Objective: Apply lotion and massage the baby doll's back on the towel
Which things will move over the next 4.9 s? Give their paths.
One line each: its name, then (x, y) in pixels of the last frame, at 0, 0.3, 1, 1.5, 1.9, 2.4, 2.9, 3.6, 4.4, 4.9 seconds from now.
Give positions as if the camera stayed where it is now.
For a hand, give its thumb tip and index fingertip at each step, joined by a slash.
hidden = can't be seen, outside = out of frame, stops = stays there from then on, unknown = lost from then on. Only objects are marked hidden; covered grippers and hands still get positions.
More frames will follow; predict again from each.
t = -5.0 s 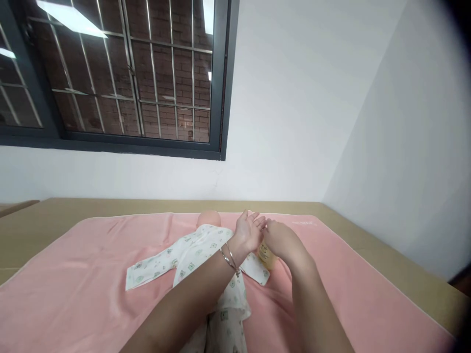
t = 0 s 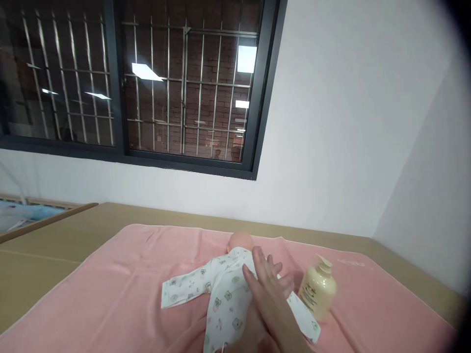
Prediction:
baby doll in white patterned pajamas: (230, 299) (230, 299) (242, 308) (242, 317) (244, 314) (245, 315) (243, 316) (244, 301) (241, 308) (242, 313)
right hand: (241, 288)/(244, 258) (264, 268)/(267, 239) (238, 270)/(233, 254) (242, 274)/(250, 257) (238, 273)/(233, 257) (242, 268)/(242, 252) (236, 286)/(229, 264) (246, 265)/(247, 251) (243, 281)/(243, 261) (245, 272)/(244, 257)

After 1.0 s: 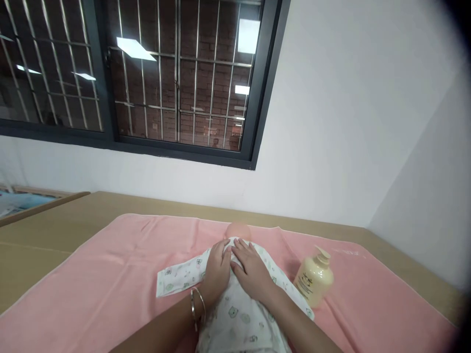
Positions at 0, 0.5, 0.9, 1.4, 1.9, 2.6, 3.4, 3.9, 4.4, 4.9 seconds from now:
left hand: (229, 247)/(232, 241) (225, 249)/(231, 243) (225, 249)/(232, 244) (228, 249)/(233, 243) (229, 251)/(233, 243) (232, 260)/(231, 248) (234, 254)/(231, 243) stops
right hand: (234, 262)/(229, 246) (238, 265)/(246, 249) (234, 265)/(229, 249) (238, 260)/(238, 244) (231, 277)/(224, 256) (242, 256)/(244, 243) (239, 272)/(239, 252) (241, 264)/(241, 248) (243, 260)/(244, 245) (247, 253)/(247, 245)

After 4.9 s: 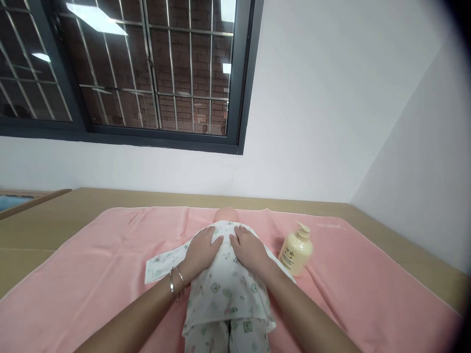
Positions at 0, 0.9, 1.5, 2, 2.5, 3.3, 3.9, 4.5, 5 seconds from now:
left hand: (221, 237)/(218, 229) (224, 248)/(226, 237) (221, 240)/(221, 235) (226, 246)/(226, 239) (225, 250)/(228, 240) (223, 240)/(221, 229) (223, 242)/(220, 230) (224, 244)/(222, 234) (224, 245)/(227, 249)
right hand: (232, 236)/(234, 229) (229, 252)/(228, 239) (230, 242)/(232, 234) (229, 248)/(227, 234) (229, 252)/(225, 235) (231, 239)/(232, 227) (232, 242)/(232, 228) (231, 244)/(228, 239) (232, 249)/(229, 249)

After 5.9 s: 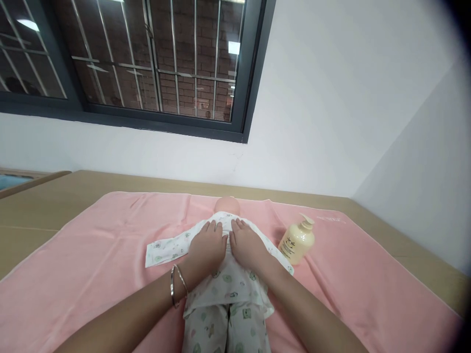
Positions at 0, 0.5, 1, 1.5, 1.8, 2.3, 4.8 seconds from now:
baby doll in white patterned pajamas: (227, 269) (228, 266) (227, 269) (228, 267) (227, 268) (227, 268) (223, 258)
right hand: (232, 233)/(230, 222) (232, 228)/(230, 218) (231, 230)/(227, 224) (232, 227)/(232, 216) (234, 224)/(235, 207) (224, 233)/(224, 214) unknown

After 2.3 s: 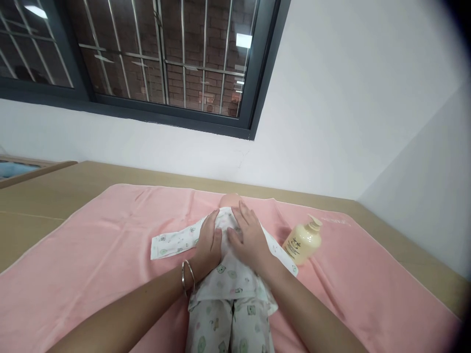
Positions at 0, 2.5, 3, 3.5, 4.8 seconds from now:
baby doll in white patterned pajamas: (231, 265) (227, 255) stops
left hand: (218, 228)/(218, 211) (221, 226)/(221, 215) (224, 223)/(223, 212) (279, 194)/(288, 198) (226, 221)/(241, 216)

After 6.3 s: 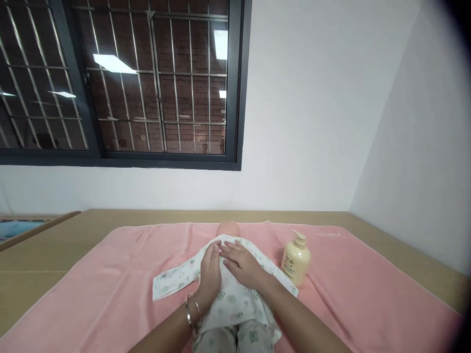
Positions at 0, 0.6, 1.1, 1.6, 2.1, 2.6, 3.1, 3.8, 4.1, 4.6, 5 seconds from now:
left hand: (216, 247)/(222, 243) (215, 250)/(220, 245) (220, 252)/(221, 244) (220, 252)/(220, 244) (223, 256)/(227, 253) (224, 256)/(229, 249) (226, 255)/(229, 245) (223, 256)/(222, 246) (222, 256)/(222, 246) (225, 255)/(226, 244) (225, 257)/(227, 253)
right hand: (225, 262)/(216, 251) (227, 257)/(228, 242) (227, 259)/(228, 244) (233, 254)/(235, 247) (232, 262)/(233, 249) (233, 259)/(232, 244) (233, 259)/(231, 241) (232, 256)/(236, 242) (232, 257)/(236, 242) (231, 258)/(235, 243) (232, 264)/(231, 249)

